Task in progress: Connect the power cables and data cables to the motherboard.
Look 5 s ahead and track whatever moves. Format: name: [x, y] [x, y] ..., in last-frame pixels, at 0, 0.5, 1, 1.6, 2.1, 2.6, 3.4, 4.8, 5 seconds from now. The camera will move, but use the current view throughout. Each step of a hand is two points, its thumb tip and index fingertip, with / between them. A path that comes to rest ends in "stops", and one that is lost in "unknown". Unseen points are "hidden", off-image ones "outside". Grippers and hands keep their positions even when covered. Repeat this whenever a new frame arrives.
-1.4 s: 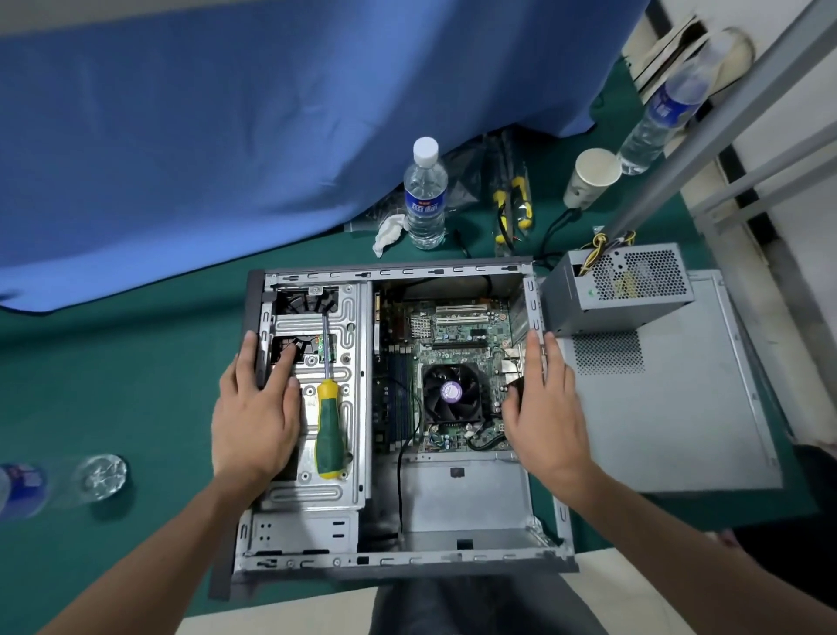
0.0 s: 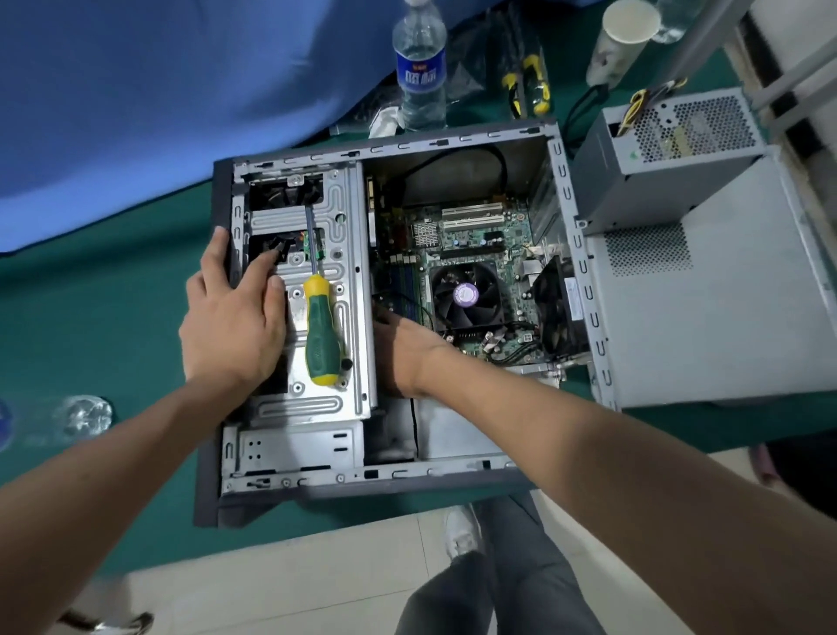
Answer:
thin black internal cable: [418, 327] [422, 339] [415, 364] [412, 378] [412, 381] [413, 371] [416, 347] [416, 353] [412, 371]
left hand: [273, 275]/[268, 252] [282, 286]/[286, 246] stops
right hand: [385, 365]/[360, 346] [358, 356]/[336, 338] [418, 320]/[413, 322] [410, 338]/[414, 349] [407, 339]/[413, 343] [404, 341]/[403, 338] [394, 354]/[386, 355] [391, 357]/[393, 363] [402, 345]/[399, 351]

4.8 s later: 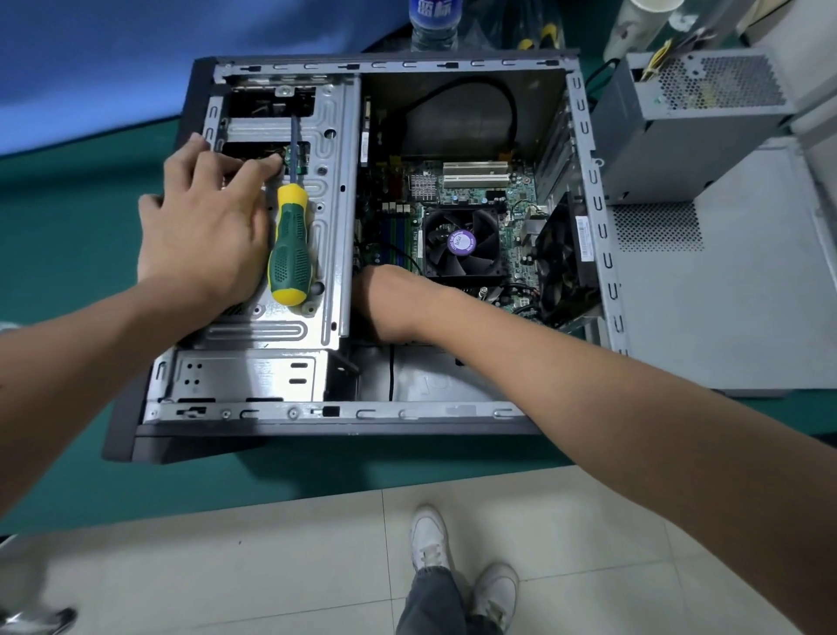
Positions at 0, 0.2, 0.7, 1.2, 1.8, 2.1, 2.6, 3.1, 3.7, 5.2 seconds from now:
thin black internal cable: [400, 301] [395, 320] [399, 301] [400, 301] [399, 299] [400, 301] [399, 299] [399, 298] [402, 307] [378, 351]
right hand: [372, 306]/[374, 308] [386, 292]/[381, 296] [384, 300]/[375, 304] [372, 301]/[362, 307] [362, 297]/[355, 297] [376, 300]/[369, 307] [374, 294]/[362, 291] [374, 297]/[363, 294] [366, 307]/[358, 303] [400, 338]/[401, 350]

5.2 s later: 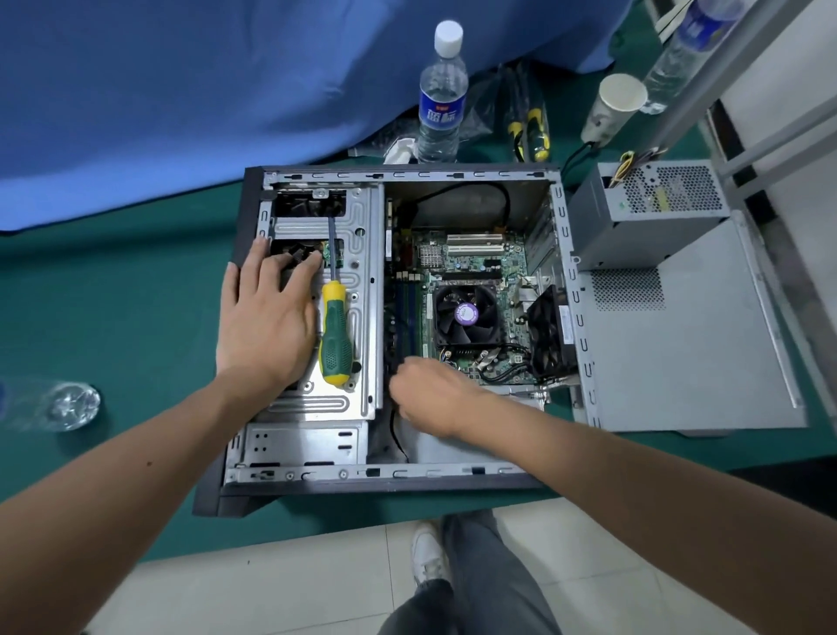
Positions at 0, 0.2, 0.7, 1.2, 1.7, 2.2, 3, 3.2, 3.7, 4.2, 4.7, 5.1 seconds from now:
black SATA data cable with white tag: hidden hidden hidden hidden hidden [533, 181] [533, 181] [520, 189] [488, 187] [497, 183] [556, 67] outside
black SATA power cable with multiple connectors: [574, 157] [574, 157] [574, 157] [574, 157] [574, 157] [574, 157] [574, 157] [546, 165] [531, 169] [519, 167] [571, 73] outside
thin black internal cable: [395, 399] [402, 379] [400, 377] [412, 378] stops
left hand: [304, 290]/[308, 251] [302, 291]/[306, 252] [305, 295]/[308, 254] [304, 296]/[307, 258] [293, 267]/[301, 237] [315, 159]/[308, 178] [313, 159]/[307, 180] [314, 158]/[306, 181] [313, 159]/[307, 183] [313, 159]/[309, 183] [315, 161]/[307, 185] [361, 149]/[339, 117]
right hand: [418, 395]/[419, 406] [420, 370]/[401, 363] [426, 368]/[404, 378] [468, 302]/[445, 265] [553, 259]/[577, 200] [539, 226]/[560, 193] [550, 201]/[548, 197] [544, 188]/[536, 182] [489, 184]/[518, 185] [506, 185]/[519, 188] [577, 65]/[596, 81] outside

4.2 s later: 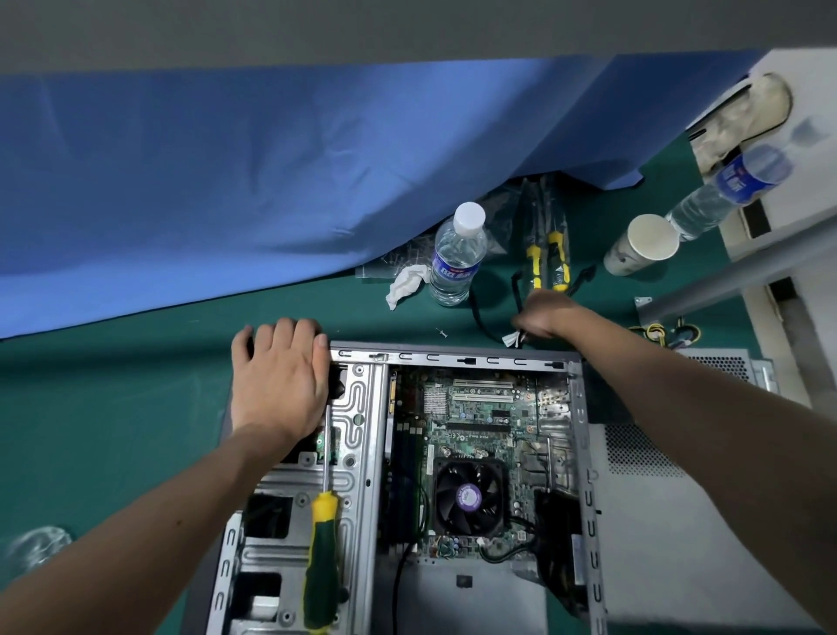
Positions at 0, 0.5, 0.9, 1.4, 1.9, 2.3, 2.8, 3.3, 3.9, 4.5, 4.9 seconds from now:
black SATA data cable with white tag: [511, 339] [588, 300] [679, 294] hidden outside outside outside outside outside outside outside
black SATA power cable with multiple connectors: [536, 321] [602, 295] [616, 293] [628, 406] outside outside outside [297, 532] [264, 493] stops
left hand: [314, 335]/[308, 346] [315, 338]/[307, 347] [365, 350]/[344, 302] [538, 384]/[574, 386] outside/[556, 604] outside [264, 596]/[253, 527] [259, 482]/[242, 429] [423, 518]/[446, 483] [447, 530]/[460, 527] [418, 499]/[403, 506]
right hand: [521, 322]/[535, 330] [609, 264]/[630, 289] [694, 274]/[691, 272] outside [688, 554]/[664, 616] outside outside [561, 575]/[526, 576] [531, 558]/[488, 544] [484, 565]/[461, 552] [543, 559]/[526, 501]

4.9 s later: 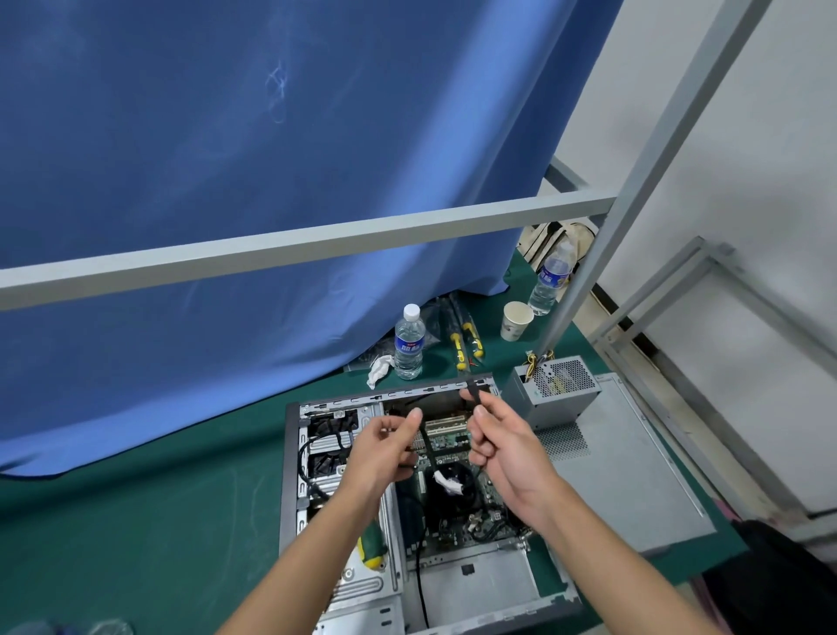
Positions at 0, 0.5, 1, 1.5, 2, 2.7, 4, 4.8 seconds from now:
black SATA data cable with white tag: [449, 483] [457, 449] [467, 487] [502, 512] [532, 480] [484, 436] [417, 427] [418, 426]
left hand: [415, 412]/[409, 433] [389, 418]/[401, 427] [424, 424]/[428, 424] [419, 450]/[419, 448] [323, 439]/[298, 424] [288, 411]/[280, 429] [287, 418]/[285, 444] [288, 418]/[287, 442]
right hand: [472, 414]/[460, 395] [506, 387]/[494, 372] [469, 410]/[456, 401] [493, 426]/[487, 411] [507, 423]/[498, 410] [444, 410]/[435, 402] [404, 424]/[396, 420] [405, 426]/[396, 423]

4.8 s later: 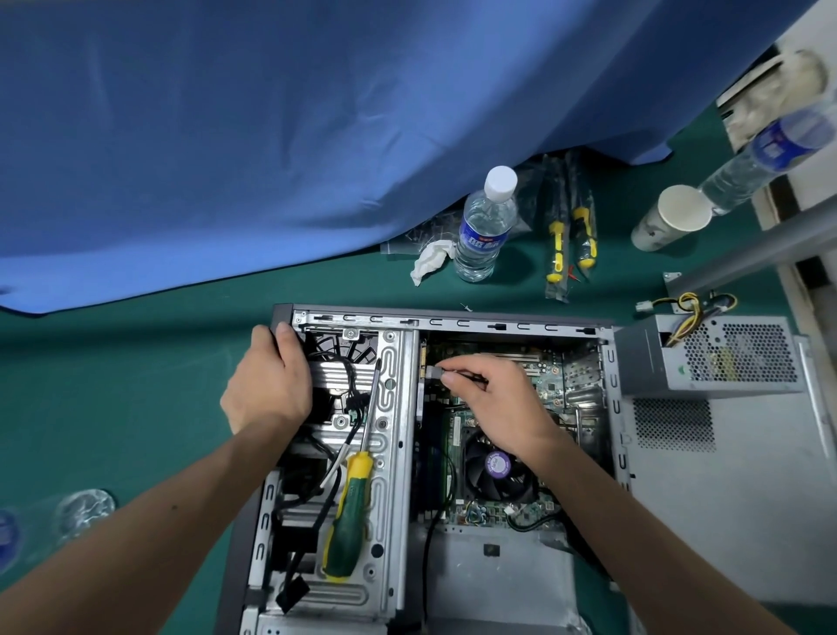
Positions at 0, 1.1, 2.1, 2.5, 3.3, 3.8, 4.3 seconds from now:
black SATA data cable with white tag: [468, 377] [467, 377] [463, 381] [460, 378] [459, 382] [511, 392] [532, 416]
right hand: [447, 373]/[435, 363] [445, 374]/[431, 363] [437, 373]/[435, 387] [435, 373]/[428, 381] [441, 389]/[433, 368] [503, 399]/[505, 394] [524, 396]/[510, 411]

